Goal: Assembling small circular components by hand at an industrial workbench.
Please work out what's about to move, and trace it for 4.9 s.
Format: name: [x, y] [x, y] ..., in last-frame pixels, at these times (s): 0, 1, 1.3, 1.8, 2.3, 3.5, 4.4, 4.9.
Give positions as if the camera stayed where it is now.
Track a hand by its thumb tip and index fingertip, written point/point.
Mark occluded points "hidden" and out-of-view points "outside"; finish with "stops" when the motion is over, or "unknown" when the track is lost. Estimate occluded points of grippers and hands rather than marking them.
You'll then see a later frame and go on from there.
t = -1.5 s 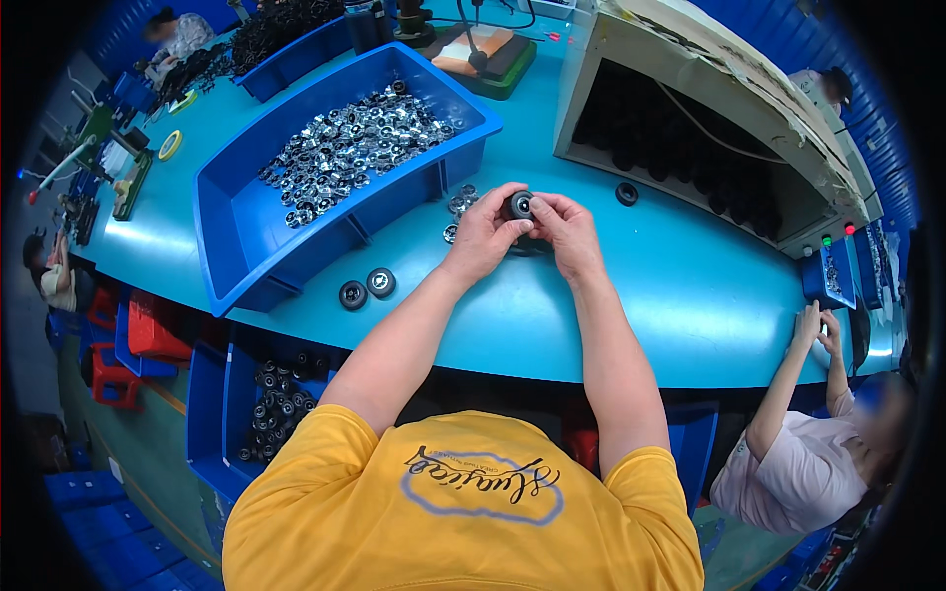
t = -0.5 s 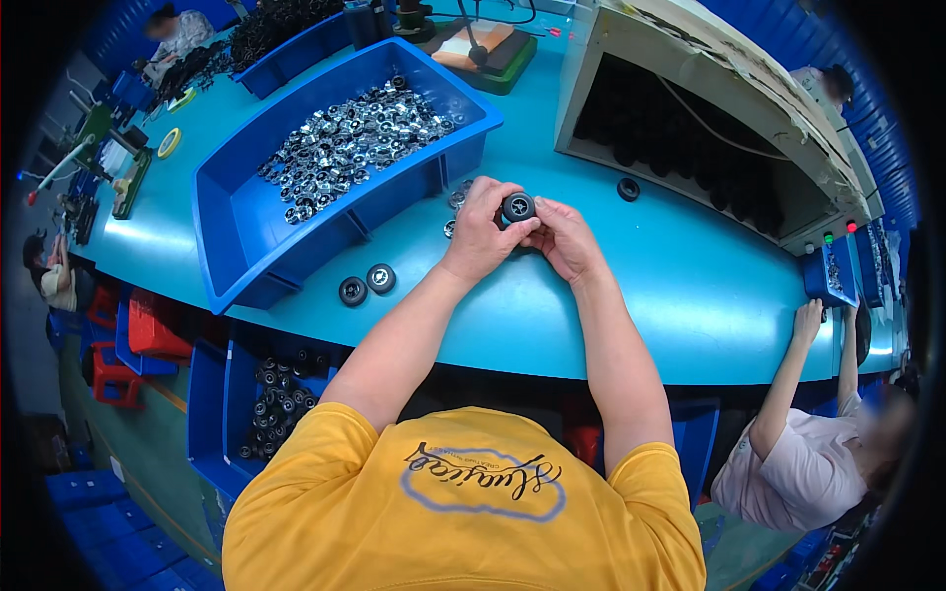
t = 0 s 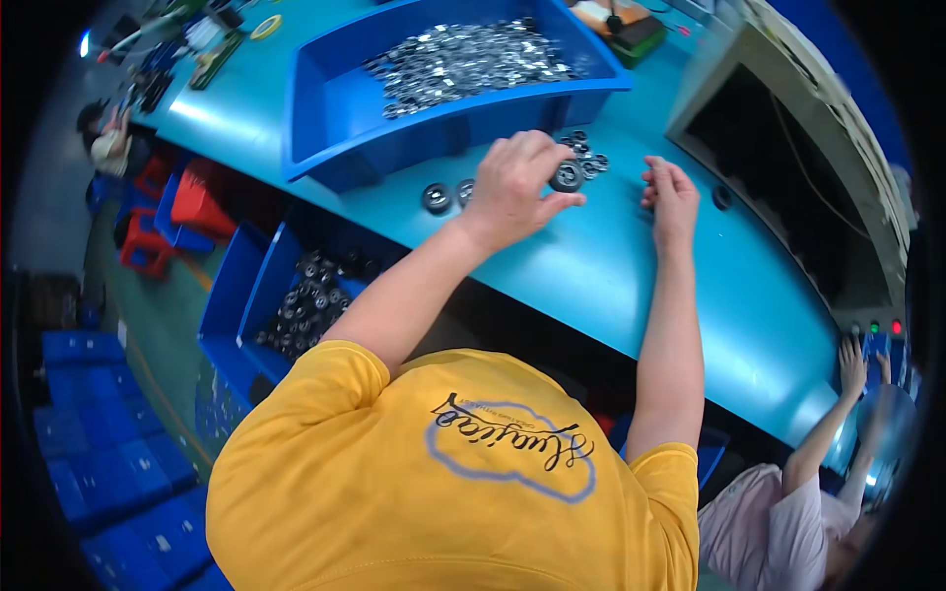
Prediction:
black wheel with chrome hub: [566, 176] [466, 196] stops
black rubber tire: [721, 197] [720, 193] [667, 170] [606, 185] [602, 186] [581, 168] [582, 173] [576, 180]
left hand: [572, 204]/[561, 164] [510, 246]/[523, 232] [592, 223]/[601, 203] [599, 200]/[598, 195] [589, 192]/[591, 192] [567, 160]/[578, 166] [586, 182]/[587, 169] [580, 180]/[581, 170]
right hand: [654, 163]/[643, 163] [712, 198]/[725, 192] [662, 179]/[668, 186] [606, 196]/[606, 200] [594, 201]/[602, 203] [595, 185]/[603, 162] [582, 198]/[597, 170] [576, 202]/[584, 177]

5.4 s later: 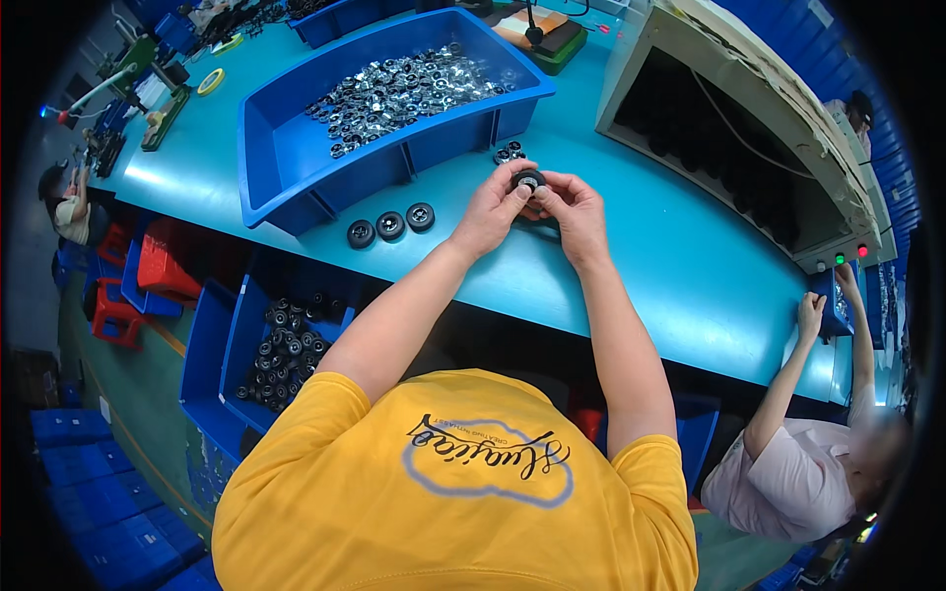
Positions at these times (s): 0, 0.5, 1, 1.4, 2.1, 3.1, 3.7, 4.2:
left hand: [529, 184]/[534, 170] [526, 191]/[531, 177] [536, 206]/[539, 168] [532, 207]/[535, 169] [540, 207]/[540, 172] [527, 188]/[533, 167] [532, 190]/[536, 179] [520, 177]/[536, 194]

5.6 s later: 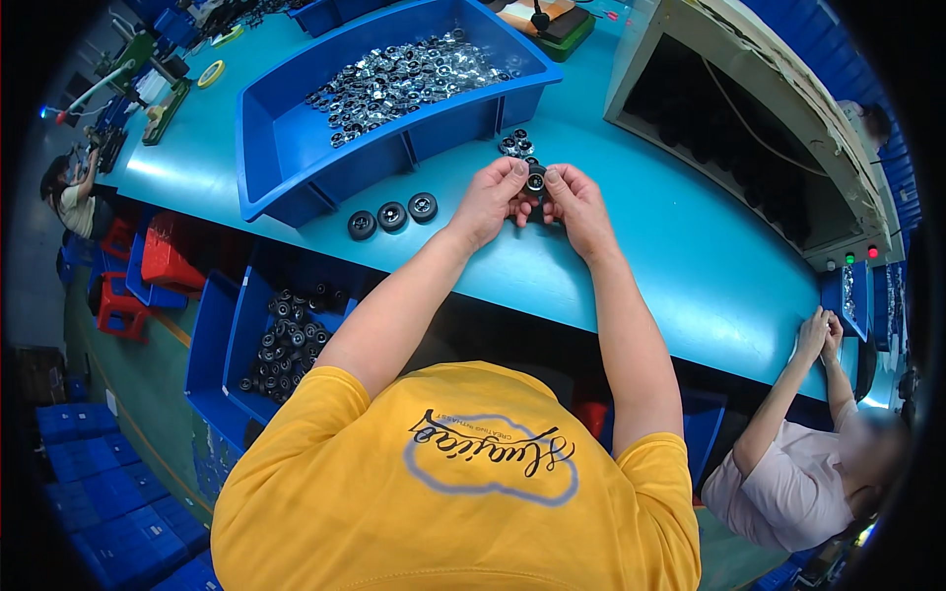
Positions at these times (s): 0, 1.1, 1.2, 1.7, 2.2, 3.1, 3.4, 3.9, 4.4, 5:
black rubber tire: [535, 180] [491, 185] [441, 191] [423, 203] [381, 265] hidden hidden hidden hidden hidden
chrome wheel hub: [535, 182] [492, 185] [444, 190] [423, 202] [382, 263] hidden hidden hidden hidden hidden
left hand: [523, 166]/[533, 175] [497, 209]/[488, 171] [454, 212]/[444, 177] [441, 221]/[415, 194] [396, 276]/[367, 258] [546, 275]/[550, 271] [621, 295]/[623, 292] [619, 295]/[624, 293] [609, 294]/[619, 287] [603, 294]/[605, 283]
right hand: [546, 172]/[539, 180] [558, 170]/[561, 148] [552, 171]/[554, 149] [539, 185]/[541, 165] [548, 185]/[546, 169] [562, 175]/[560, 165] [653, 120]/[650, 110] [656, 43]/[661, 36] stops

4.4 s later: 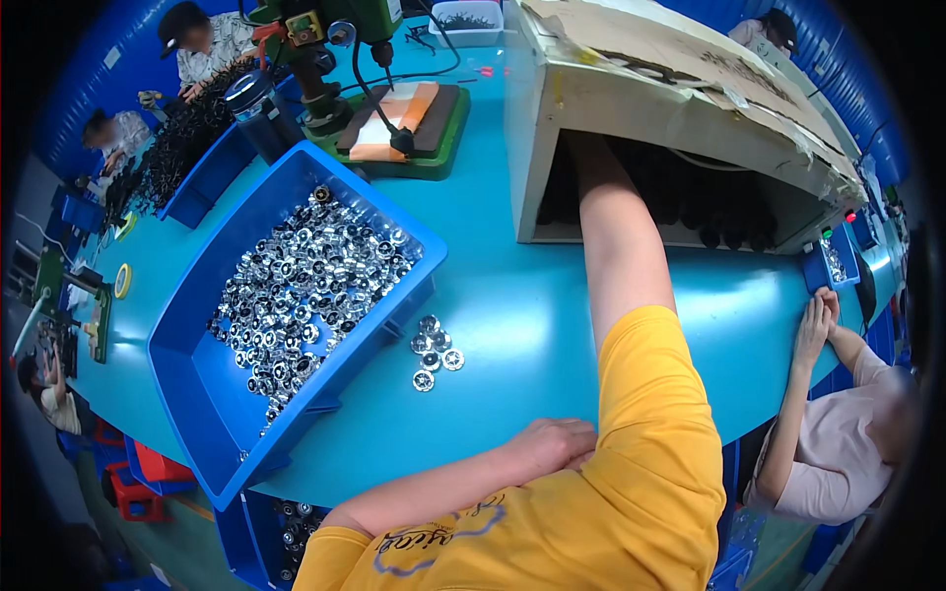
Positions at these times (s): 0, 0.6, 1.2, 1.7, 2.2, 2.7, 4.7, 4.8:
black rubber tire: hidden hidden hidden hidden [583, 197] [542, 345] stops
black rubber tire: hidden hidden hidden hidden hidden [563, 324] [534, 376] [534, 376]
black rubber tire: hidden hidden hidden hidden [607, 242] [587, 408] [534, 455] [534, 455]
left hand: [583, 458]/[592, 448] [576, 457]/[576, 451] [590, 451]/[596, 443] [592, 451]/[606, 440] [594, 433]/[600, 423] [530, 360]/[523, 328] [520, 355]/[505, 320] [519, 355]/[505, 320]
right hand: [548, 87]/[550, 74] [548, 91]/[550, 78] [543, 92]/[546, 78] [534, 93]/[536, 77] [587, 213]/[593, 190] [566, 358]/[549, 314] [602, 200]/[608, 175] [604, 207]/[610, 182]

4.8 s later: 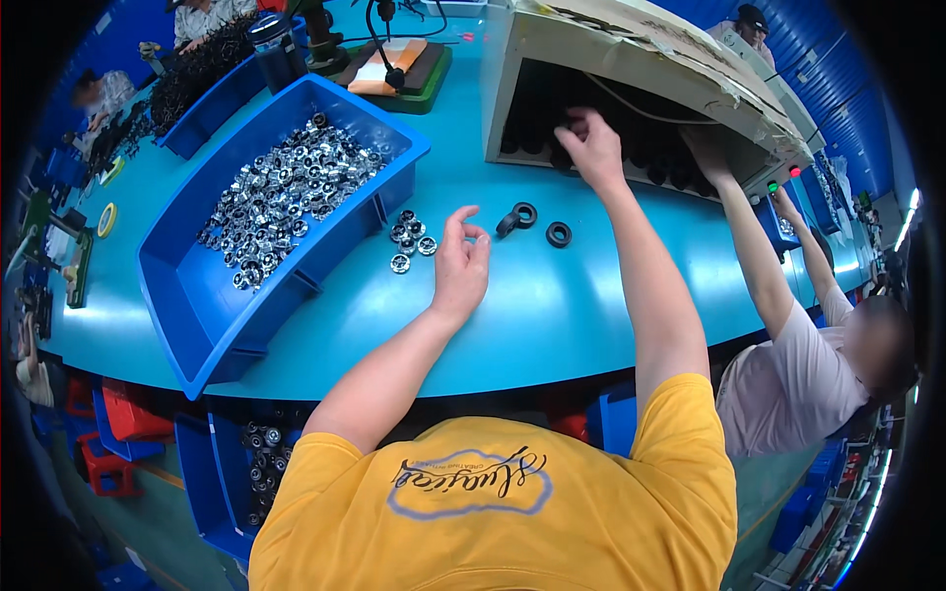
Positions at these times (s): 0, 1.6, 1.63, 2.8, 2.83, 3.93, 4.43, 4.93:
black rubber tire: [507, 225] [450, 228] [448, 226] [388, 232] [390, 231] [382, 231] [400, 249] [394, 247]
black rubber tire: hidden [499, 183] [498, 183] hidden hidden [455, 173] [506, 231] [506, 231]
left hand: [485, 245]/[474, 215] [460, 250]/[455, 228] [459, 249]/[454, 227] [388, 242]/[384, 249] [390, 242]/[385, 249] [386, 237]/[384, 239] [393, 240]/[405, 245] [387, 244]/[395, 246]
right hand: [559, 134]/[565, 117] [497, 193]/[506, 187] [495, 195]/[504, 189] [387, 146]/[383, 129] [388, 146]/[383, 131] [456, 172]/[448, 163] [505, 215]/[503, 200] [405, 257]/[409, 248]

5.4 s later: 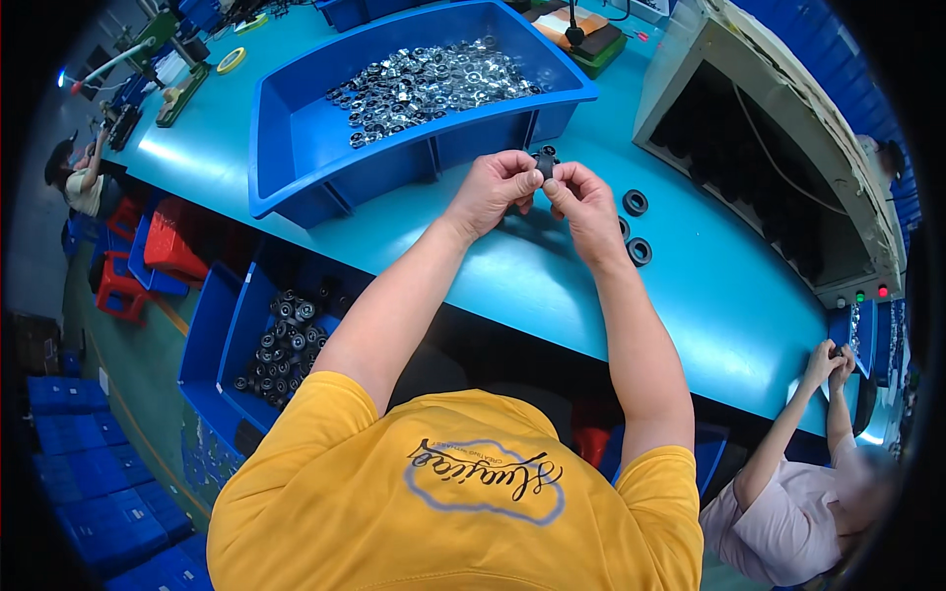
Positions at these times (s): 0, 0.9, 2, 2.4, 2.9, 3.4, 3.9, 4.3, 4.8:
left hand: [538, 171]/[537, 181] [542, 175]/[544, 177] [534, 162]/[549, 164] [530, 162]/[535, 167] [534, 165]/[540, 176] [521, 151]/[538, 153] [540, 172]/[541, 154] [546, 181]/[546, 172] [547, 180]/[548, 177]
right hand: [543, 182]/[547, 185] [550, 174]/[547, 173] [558, 173]/[550, 170] [545, 184]/[548, 167] [537, 193]/[547, 188] [550, 178]/[543, 184] [562, 170]/[548, 174] [562, 170]/[552, 172] [552, 176]/[554, 178]

